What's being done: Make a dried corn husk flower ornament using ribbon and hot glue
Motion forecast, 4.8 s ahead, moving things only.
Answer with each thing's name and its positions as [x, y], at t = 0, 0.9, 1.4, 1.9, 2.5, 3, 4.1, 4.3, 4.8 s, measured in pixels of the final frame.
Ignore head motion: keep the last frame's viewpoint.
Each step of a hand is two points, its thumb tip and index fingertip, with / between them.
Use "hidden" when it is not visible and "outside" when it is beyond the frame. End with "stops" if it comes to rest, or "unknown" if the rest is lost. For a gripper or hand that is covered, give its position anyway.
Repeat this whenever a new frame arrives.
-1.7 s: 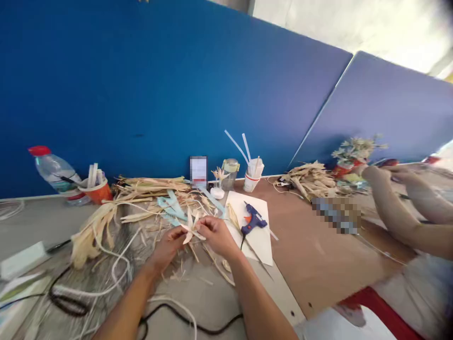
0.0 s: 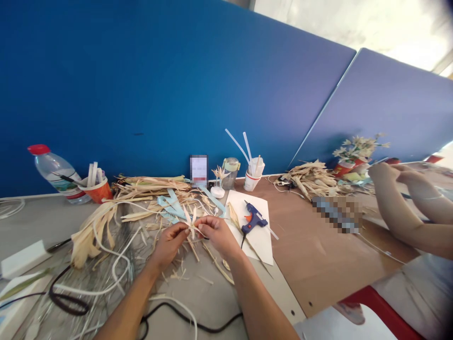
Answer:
corn husk flower: [192, 227] [200, 219] [196, 224] [192, 223] [194, 226] stops
left hand: [190, 229]/[192, 234] [180, 221]/[180, 212] [192, 228]/[193, 228] [188, 226]/[191, 229] [189, 228]/[191, 227] [191, 227]/[193, 229] [193, 229]/[191, 235] [193, 229]/[192, 234] [193, 227]/[189, 230]
right hand: [199, 227]/[193, 227] [205, 216]/[207, 223] [204, 221]/[201, 223] [200, 228]/[193, 218] [200, 225]/[195, 223] [198, 228]/[195, 227] [196, 231]/[194, 230] [196, 230]/[195, 229] [195, 230]/[198, 227]

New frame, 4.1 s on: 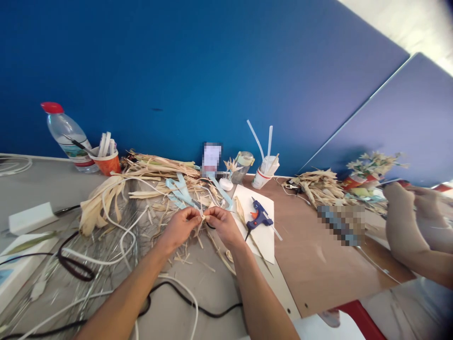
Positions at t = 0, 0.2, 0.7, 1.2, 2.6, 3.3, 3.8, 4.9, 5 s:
corn husk flower: [202, 217] [202, 217] [204, 215] [207, 211] [208, 216] [208, 216] [206, 218] [214, 208] [215, 207]
left hand: [203, 216]/[199, 221] [202, 216]/[200, 220] [204, 214]/[198, 216] [197, 213]/[208, 213] [202, 220]/[205, 220] [204, 223]/[209, 219] [202, 217]/[206, 220] [184, 202]/[186, 200] [193, 207]/[194, 206]
right hand: [205, 218]/[204, 217] [205, 217]/[204, 216] [206, 217]/[208, 215] [212, 212]/[214, 211] [208, 217]/[208, 217] [208, 217]/[208, 215] [207, 219]/[207, 216] [216, 207]/[216, 209] [217, 207]/[217, 208]

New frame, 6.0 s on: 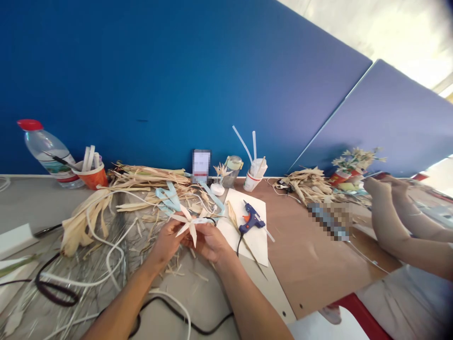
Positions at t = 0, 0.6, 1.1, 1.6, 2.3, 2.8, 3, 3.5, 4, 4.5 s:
corn husk flower: [190, 223] [176, 215] [171, 212] [148, 204] [144, 202] [153, 203] [155, 202] [157, 202] [156, 202] [171, 209]
light blue ribbon: [169, 198] [169, 198] [169, 198] [169, 198] [170, 197] [201, 181] [191, 200] [196, 257] [171, 199] [191, 197]
black-handled scissors: hidden [202, 227] [202, 227] [202, 227] hidden hidden hidden [213, 223] [217, 218] [217, 218]
left hand: [195, 224]/[194, 224] [180, 217]/[181, 214] [176, 212]/[175, 214] [158, 206]/[157, 210] [152, 206]/[153, 212] [159, 207]/[160, 212] [161, 208]/[163, 210] [163, 209]/[162, 209] [160, 208]/[160, 209] [176, 218]/[179, 217]
right hand: [191, 225]/[187, 222] [211, 210]/[209, 208] [210, 213]/[209, 206] [201, 208]/[198, 211] [190, 189]/[190, 193] [210, 179]/[212, 181] [199, 201]/[198, 196] [209, 208]/[206, 211] [175, 208]/[174, 211] [205, 193]/[208, 196]

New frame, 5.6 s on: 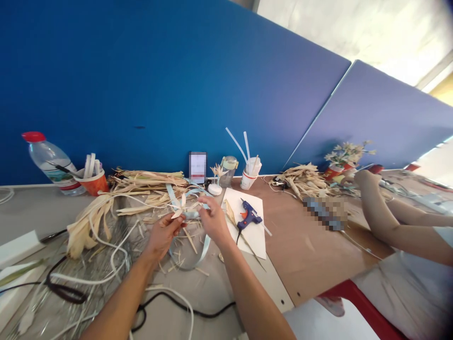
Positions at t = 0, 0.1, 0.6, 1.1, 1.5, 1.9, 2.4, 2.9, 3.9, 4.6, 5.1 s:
corn husk flower: [179, 211] [181, 210] [185, 212] [189, 214] [190, 212] [189, 213] [186, 210] [172, 207] [169, 207] stops
light blue ribbon: [193, 213] [193, 213] [196, 212] [195, 216] [192, 218] [191, 219] [189, 216] [184, 210] [179, 207] [176, 207] [174, 205]
blue hot glue gun: [249, 215] [249, 215] [249, 215] [249, 215] [249, 215] [249, 215] [249, 215] [251, 213] [255, 207] [226, 198] [198, 215]
left hand: [185, 217]/[185, 218] [186, 218]/[186, 218] [189, 220]/[189, 220] [191, 222]/[190, 221] [190, 221]/[189, 215] [189, 220]/[189, 214] [185, 218]/[185, 213] [174, 215]/[174, 211] [170, 213]/[167, 210] [169, 213]/[165, 213] [170, 213]/[164, 213]
right hand: [202, 207]/[198, 200] [196, 213]/[190, 205] [196, 213]/[194, 216] [193, 217]/[193, 222] [193, 217]/[194, 220] [193, 217]/[192, 220] [195, 215]/[192, 213] [232, 200]/[232, 197] [253, 209]/[253, 211] [218, 200]/[215, 203] [192, 224]/[192, 229]

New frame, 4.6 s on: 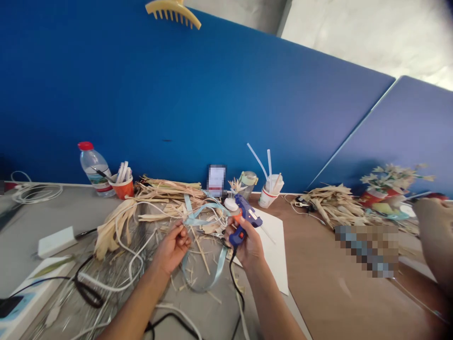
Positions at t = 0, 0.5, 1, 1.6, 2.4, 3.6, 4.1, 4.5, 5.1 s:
blue hot glue gun: [245, 217] [215, 231] [209, 235] stops
right hand: [237, 218]/[233, 221] [208, 241]/[207, 247] [204, 243]/[205, 248] [203, 242]/[202, 245] [203, 243]/[203, 244] [205, 243]/[202, 244] [204, 245]/[202, 247] [207, 241]/[204, 243] [206, 243]/[203, 247]

